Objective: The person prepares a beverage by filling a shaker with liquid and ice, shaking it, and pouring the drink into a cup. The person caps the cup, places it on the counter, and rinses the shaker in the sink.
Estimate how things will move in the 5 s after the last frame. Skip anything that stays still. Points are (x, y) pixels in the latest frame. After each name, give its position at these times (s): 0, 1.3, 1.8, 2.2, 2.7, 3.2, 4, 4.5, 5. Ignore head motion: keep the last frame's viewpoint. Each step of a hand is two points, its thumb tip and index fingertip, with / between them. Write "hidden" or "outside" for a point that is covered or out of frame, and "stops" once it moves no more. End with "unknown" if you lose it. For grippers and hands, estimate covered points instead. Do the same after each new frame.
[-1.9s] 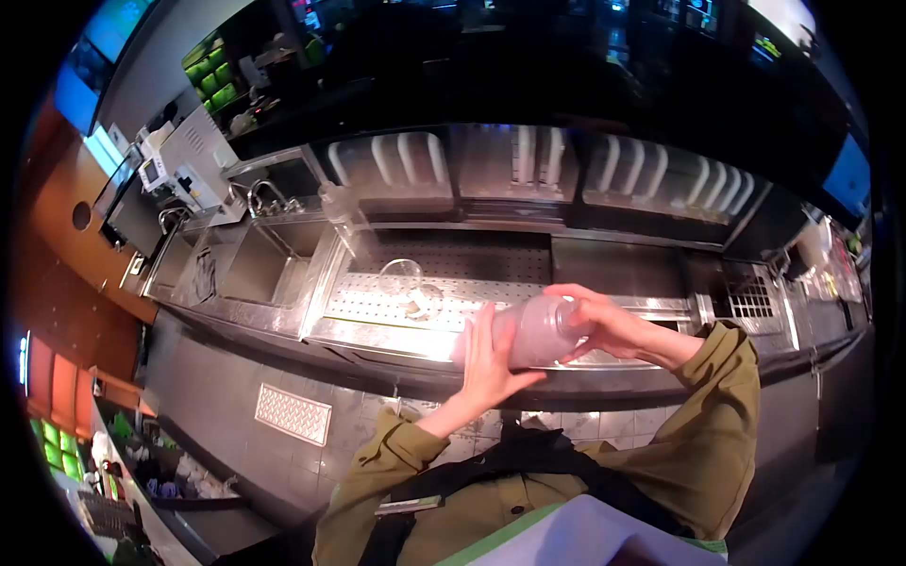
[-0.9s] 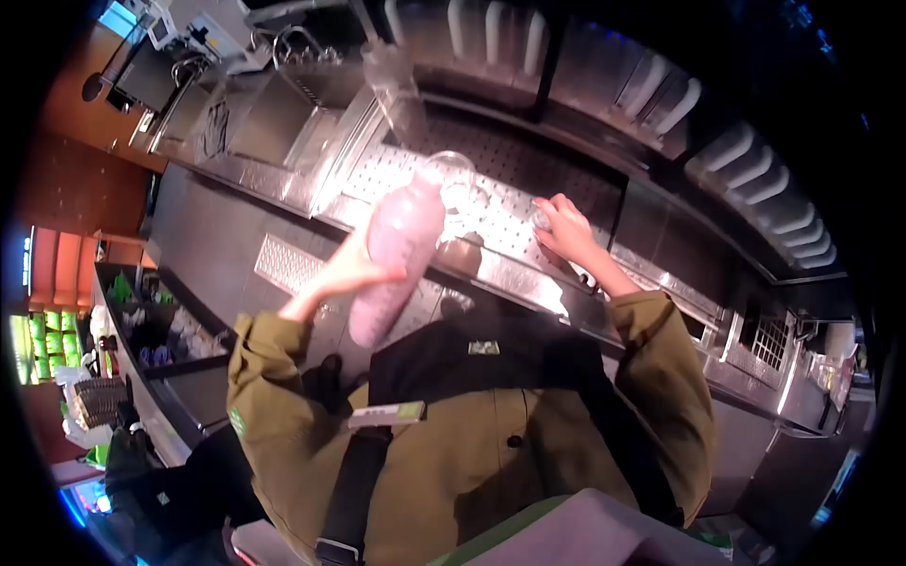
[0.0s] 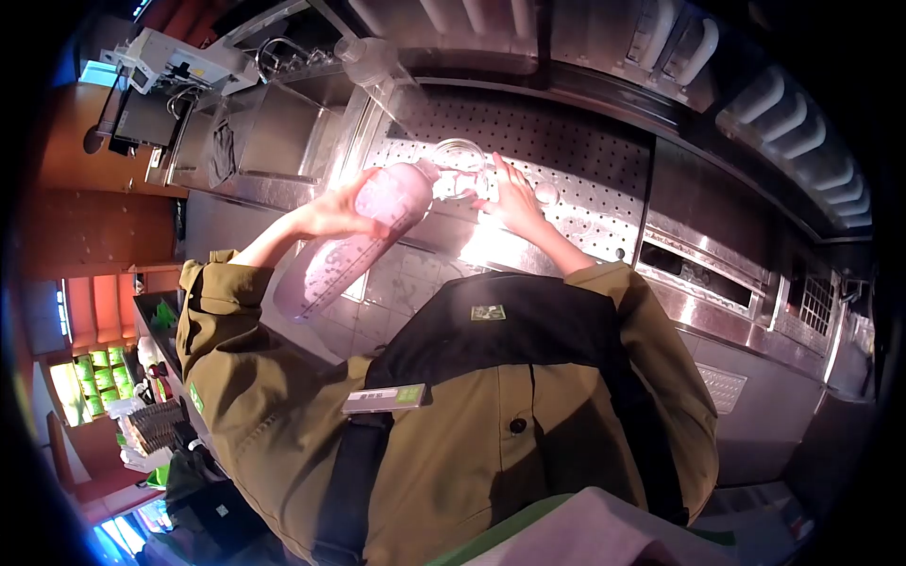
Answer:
translucent plastic shaker body: (334, 263) (336, 239) (335, 231) (335, 224) (330, 214) (324, 204) (319, 194) stops
left hand: (383, 234)/(379, 169) (379, 235)/(386, 158) (375, 232)/(386, 153) (370, 232)/(386, 152) (365, 228)/(389, 149) (363, 220)/(398, 146) (359, 210)/(393, 141) (363, 205)/(400, 139) (357, 206)/(391, 140)
right hand: (477, 206)/(499, 153) (486, 212)/(498, 169) (486, 210)/(497, 172) (487, 210)/(495, 176) (489, 211)/(496, 178) (489, 211)/(494, 177) (483, 211)/(496, 168) (465, 212)/(465, 159) (479, 197)/(470, 162)

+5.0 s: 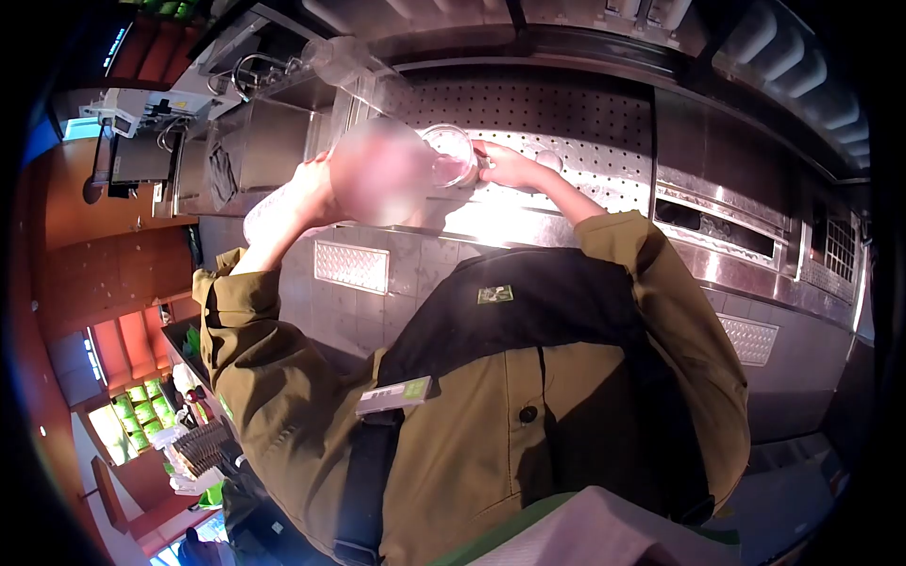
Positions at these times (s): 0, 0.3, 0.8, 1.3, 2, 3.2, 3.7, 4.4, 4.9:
translucent plastic shaker body: (307, 202) (305, 207) (305, 209) (305, 205) (298, 205) (301, 211) (370, 205) (375, 212) (359, 206)
domed shaker strainer lid: (389, 168) (384, 172) (383, 175) (383, 171) (380, 174) (377, 173) (397, 173) (422, 145) (450, 132)
left hand: (353, 207)/(374, 135) (351, 210)/(370, 136) (350, 218)/(372, 138) (350, 215)/(372, 133) (347, 218)/(367, 136) (348, 224)/(357, 140) (393, 233)/(350, 177) (411, 216)/(376, 139) (392, 218)/(380, 138)
right hand: (479, 176)/(464, 142) (496, 169)/(480, 147) (494, 169)/(480, 149) (493, 172)/(481, 151) (489, 174)/(478, 152) (493, 170)/(482, 149) (463, 159)/(458, 150) (438, 109)/(434, 109) (469, 104)/(468, 102)

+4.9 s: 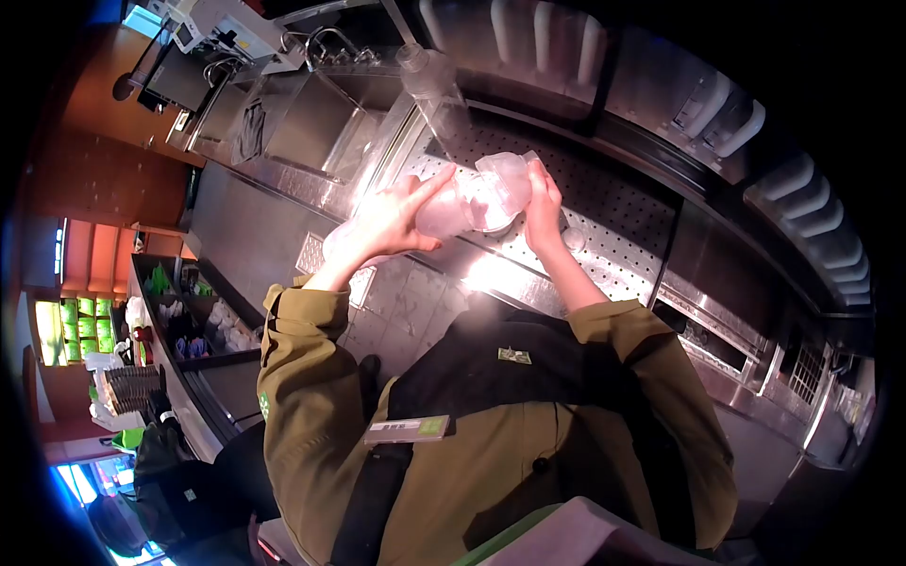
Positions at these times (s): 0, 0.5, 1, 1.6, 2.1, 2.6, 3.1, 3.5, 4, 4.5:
translucent plastic shaker body: (406, 222) (402, 221) (402, 220) (398, 219) (399, 217) (398, 214) (397, 210) (394, 210) (389, 209) (397, 159)
left hand: (431, 245)/(453, 167) (428, 237)/(453, 162) (426, 241)/(452, 164) (424, 239)/(454, 163) (427, 233)/(461, 162) (426, 233)/(463, 161) (425, 230)/(462, 157) (421, 229)/(456, 158) (420, 226)/(455, 152) (415, 167)/(344, 134)

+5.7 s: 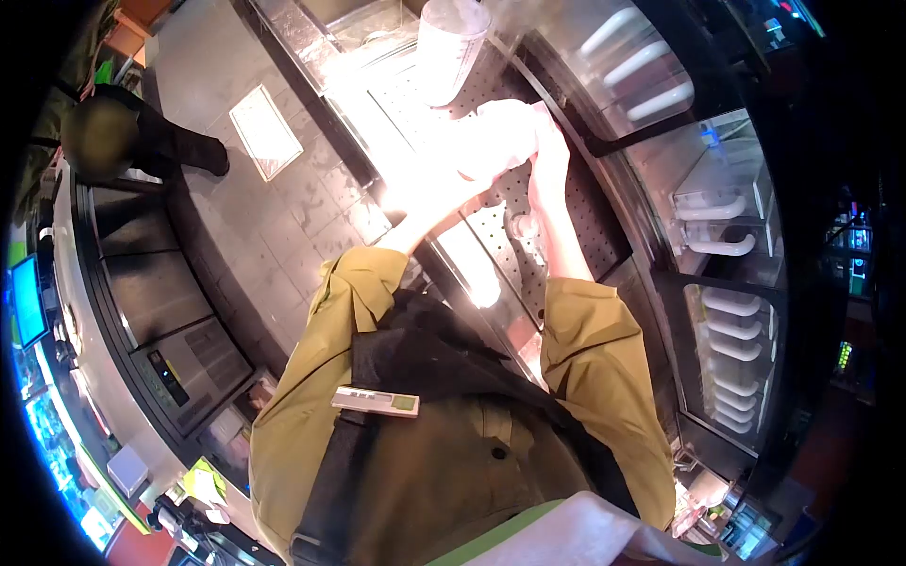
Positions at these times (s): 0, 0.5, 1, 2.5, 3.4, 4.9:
domed shaker strainer lid: (510, 127) (401, 48) outside (378, 37) hidden hidden
clear plastic drink cup: (474, 150) (388, 96) outside outside (59, 128) hidden
left hand: (484, 190)/(456, 134) (403, 143)/(343, 86) (272, 16)/outside outside unknown
right hand: (543, 117)/(531, 111) (422, 43)/(422, 25) outside (386, 19)/(399, 33) (222, 8)/(231, 7) outside

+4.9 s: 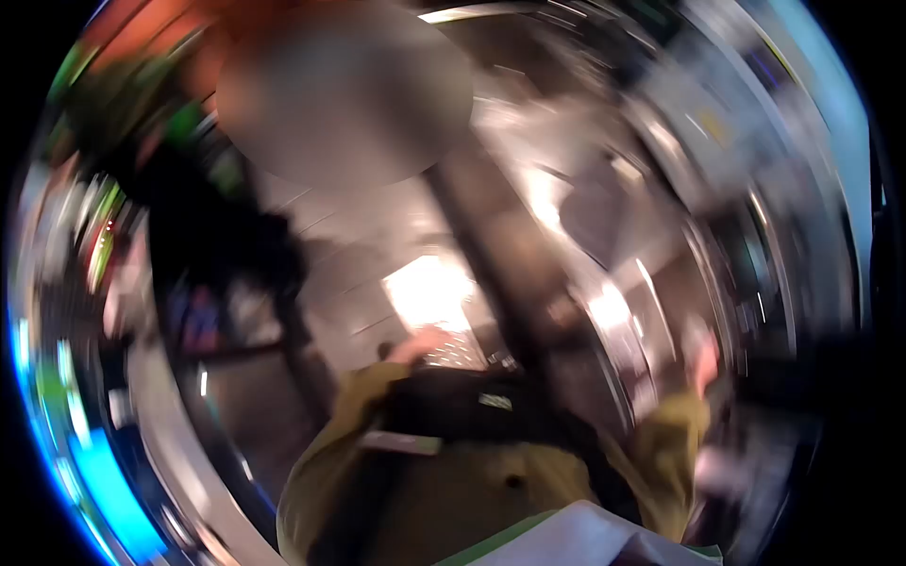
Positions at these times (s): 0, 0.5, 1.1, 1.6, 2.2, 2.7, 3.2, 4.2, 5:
translucent plastic shaker body: (732, 453) (732, 453) (732, 453) (732, 453) (732, 453) (732, 453) (734, 451) (680, 320) (671, 286)
domed shaker strainer lid: hidden hidden (671, 316) (664, 316) (674, 319) (696, 486) hidden hidden hidden
small clear shaker cap: hidden hidden hidden hidden hidden (726, 503) (729, 491) (750, 365) (677, 321)
left hand: (450, 340)/(450, 336) (482, 306)/(475, 300) (518, 286)/(510, 285) (477, 221)/(476, 229) (729, 299)/(732, 297) (747, 435)/(757, 427) (726, 464)/(749, 443) (683, 331)/(690, 311) (669, 298)/(673, 283)
right hand: (690, 328)/(692, 324) (708, 299)/(720, 292) (686, 322)/(675, 313) (668, 326)/(665, 309) (680, 318)/(677, 334) (703, 479)/(701, 489) (724, 472)/(726, 485) (727, 363)/(734, 364) (665, 323)/(655, 321)

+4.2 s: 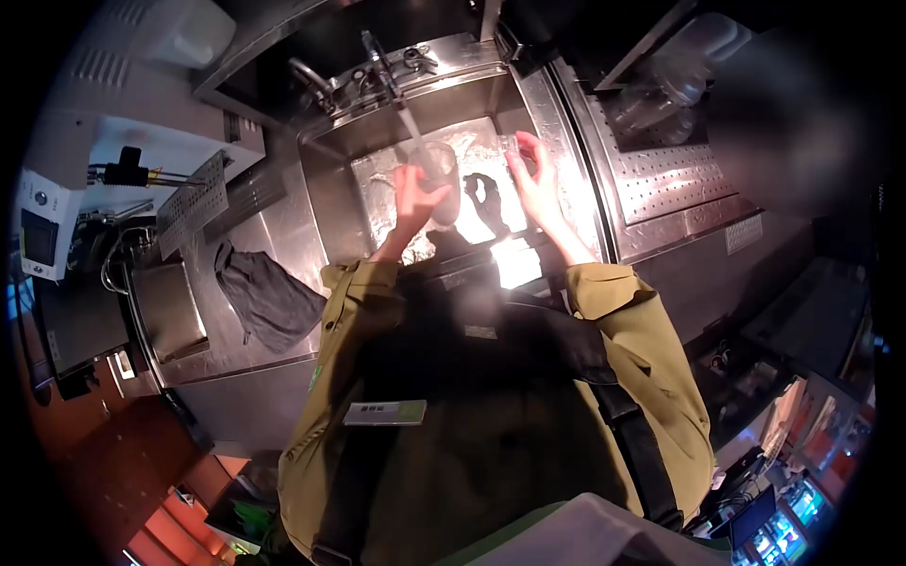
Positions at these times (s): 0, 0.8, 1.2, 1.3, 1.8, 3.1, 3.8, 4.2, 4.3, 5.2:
translucent plastic shaker body: (435, 181) (387, 185) (436, 161) (437, 160) (438, 161) (459, 176) (502, 186) (458, 168) (434, 158) (430, 183)
small clear shaker cap: (510, 147) (434, 187) (595, 157) (655, 146) (690, 121) hidden hidden hidden hidden hidden
left hand: (446, 189)/(420, 174) (394, 202)/(375, 196) (438, 175)/(416, 172) (447, 176)/(424, 174) (446, 166)/(422, 173) (446, 176)/(424, 185) (437, 181)/(465, 201) (428, 156)/(414, 168) (439, 158)/(416, 165) (443, 181)/(416, 185)
right hand: (507, 157)/(517, 135) (446, 179)/(441, 190) (591, 146)/(589, 146) (646, 142)/(652, 142) (675, 114)/(687, 107) (505, 204)/(508, 144) (506, 187)/(525, 174) (533, 181)/(530, 146) (562, 179)/(557, 159) (656, 115)/(666, 96)

